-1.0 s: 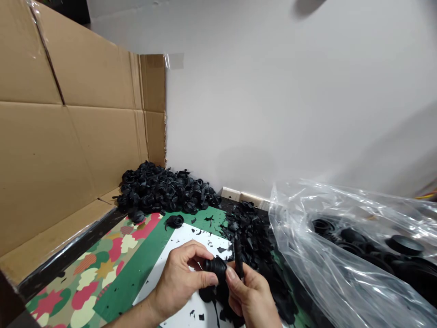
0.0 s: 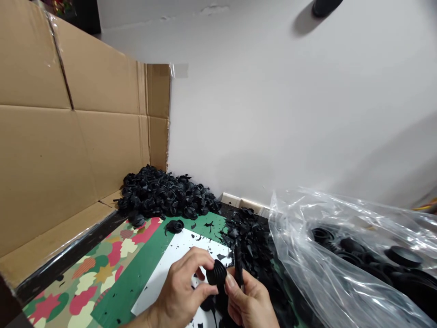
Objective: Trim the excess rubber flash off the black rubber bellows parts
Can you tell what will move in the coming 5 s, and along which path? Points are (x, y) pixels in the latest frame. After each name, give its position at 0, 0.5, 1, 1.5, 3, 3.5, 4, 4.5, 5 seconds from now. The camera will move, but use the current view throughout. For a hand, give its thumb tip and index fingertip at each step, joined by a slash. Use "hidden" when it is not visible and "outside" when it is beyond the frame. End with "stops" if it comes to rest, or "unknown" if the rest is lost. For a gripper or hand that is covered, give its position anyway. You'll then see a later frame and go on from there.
left hand: (210, 283)/(215, 272) (217, 294)/(212, 261) (217, 277)/(210, 264) (210, 284)/(215, 273) (218, 280)/(215, 268) (219, 286)/(218, 269) (218, 282)/(217, 270) (215, 278)/(216, 271) (216, 277)/(216, 270)
right hand: (226, 271)/(226, 285) (228, 268)/(226, 276) (228, 270)/(225, 280) (224, 270)/(220, 284) (228, 269)/(229, 291) (236, 268)/(233, 287) (238, 273)/(234, 287) (237, 270)/(233, 287) (230, 266)/(230, 291)

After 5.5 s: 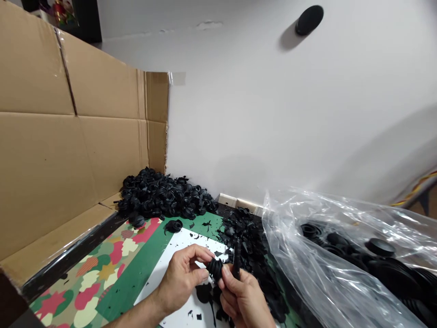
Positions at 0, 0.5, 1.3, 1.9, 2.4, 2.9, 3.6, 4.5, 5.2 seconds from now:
black-handled trimming tool: (237, 260) (235, 261) (269, 266) (263, 277) (260, 276) (258, 283) (231, 256) (235, 211) (203, 198)
left hand: (206, 276)/(210, 264) (213, 282)/(219, 271) (212, 271)/(216, 276) (214, 272)/(217, 278) (213, 271)/(217, 278) (209, 269)/(215, 277) (223, 282)/(224, 264) (133, 199)/(129, 196) (146, 221)/(143, 211)
right hand: (224, 262)/(224, 282) (222, 263)/(226, 286) (249, 264)/(240, 260) (234, 274)/(234, 271) (231, 275)/(231, 272) (223, 279)/(221, 277) (235, 267)/(222, 262) (222, 210)/(221, 212) (194, 200)/(196, 200)

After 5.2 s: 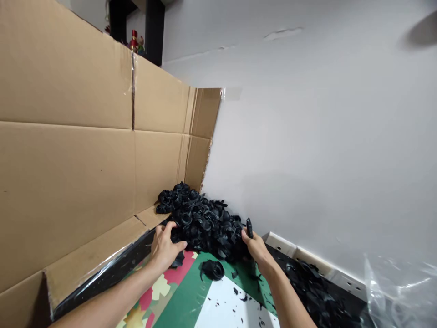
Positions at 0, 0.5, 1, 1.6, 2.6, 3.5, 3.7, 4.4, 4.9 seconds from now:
black-handled trimming tool: (249, 229) (221, 262) (247, 295) (230, 253) outside outside outside outside outside
heap of untrimmed black rubber parts: (203, 228) (198, 242) (199, 269) (199, 255) (197, 265) stops
left hand: (180, 242)/(178, 228) (173, 268)/(181, 261) (179, 309)/(182, 304) (216, 280)/(227, 266) outside outside outside outside outside
right hand: (238, 229)/(238, 228) (213, 265)/(214, 254) (243, 295)/(232, 299) (223, 256)/(224, 248) outside outside outside outside outside

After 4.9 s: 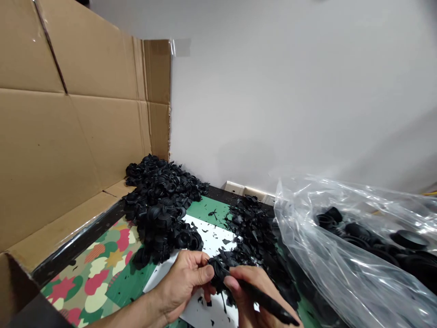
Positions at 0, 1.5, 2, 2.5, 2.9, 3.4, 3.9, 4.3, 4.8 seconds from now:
black-handled trimming tool: (263, 300) (242, 277) (288, 256) (337, 272) (254, 268) (240, 279) (298, 257) (276, 268) (234, 307)
black rubber bellows: (218, 272) (216, 275) (220, 307) (215, 270) (210, 262) (216, 275) (222, 310) (215, 272) (216, 273)
left hand: (220, 269)/(216, 278) (222, 290)/(228, 269) (227, 310)/(231, 310) (219, 273)/(214, 250) (211, 245)/(209, 264) (216, 257)/(213, 277) (225, 286)/(219, 309) (213, 256)/(218, 285) (213, 256)/(211, 276)
right hand: (238, 272)/(234, 272) (230, 270)/(224, 270) (263, 251)/(261, 262) (306, 263)/(302, 270) (244, 261)/(240, 273) (227, 267)/(224, 281) (269, 251)/(264, 262) (263, 255)/(256, 256) (226, 276)/(217, 271)

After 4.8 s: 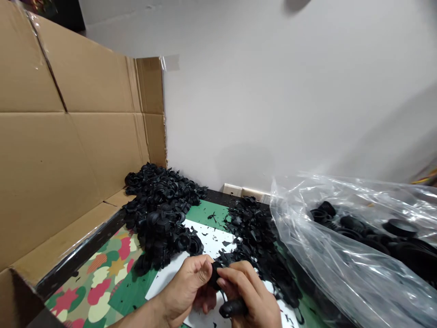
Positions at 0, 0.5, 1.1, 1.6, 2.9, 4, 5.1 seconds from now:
black-handled trimming tool: (234, 308) (251, 278) (275, 273) (266, 273) (242, 269) (246, 269) (260, 277)
black rubber bellows: (215, 275) (222, 307) (215, 269) (221, 275) (217, 274) (218, 277) (215, 281)
left hand: (211, 258)/(211, 279) (228, 299)/(220, 312) (208, 263)/(226, 264) (225, 280)/(227, 266) (216, 260)/(217, 263) (217, 275)/(217, 265) (221, 286)/(221, 278)
right hand: (225, 278)/(216, 273) (245, 260)/(240, 276) (258, 255)/(257, 261) (250, 259)/(247, 270) (222, 276)/(220, 281) (227, 272)/(233, 289) (238, 270)/(237, 269)

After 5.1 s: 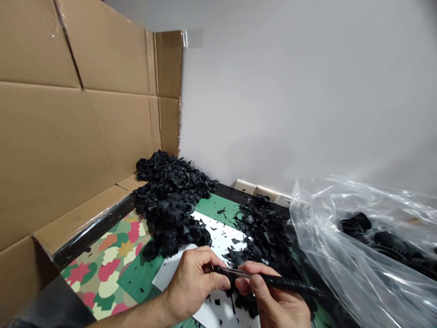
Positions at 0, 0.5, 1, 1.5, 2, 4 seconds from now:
black-handled trimming tool: (277, 282) (324, 286) (299, 275) (242, 279) (254, 272) hidden
left hand: (230, 283)/(231, 274) (232, 286)/(230, 279) (229, 286)/(228, 271) (222, 246)/(217, 264) (234, 285)/(234, 262) (231, 281)/(228, 279)
right hand: (253, 271)/(249, 268) (284, 260)/(282, 259) (278, 270)/(268, 281) (228, 278)/(227, 282) (233, 273)/(232, 286) unknown

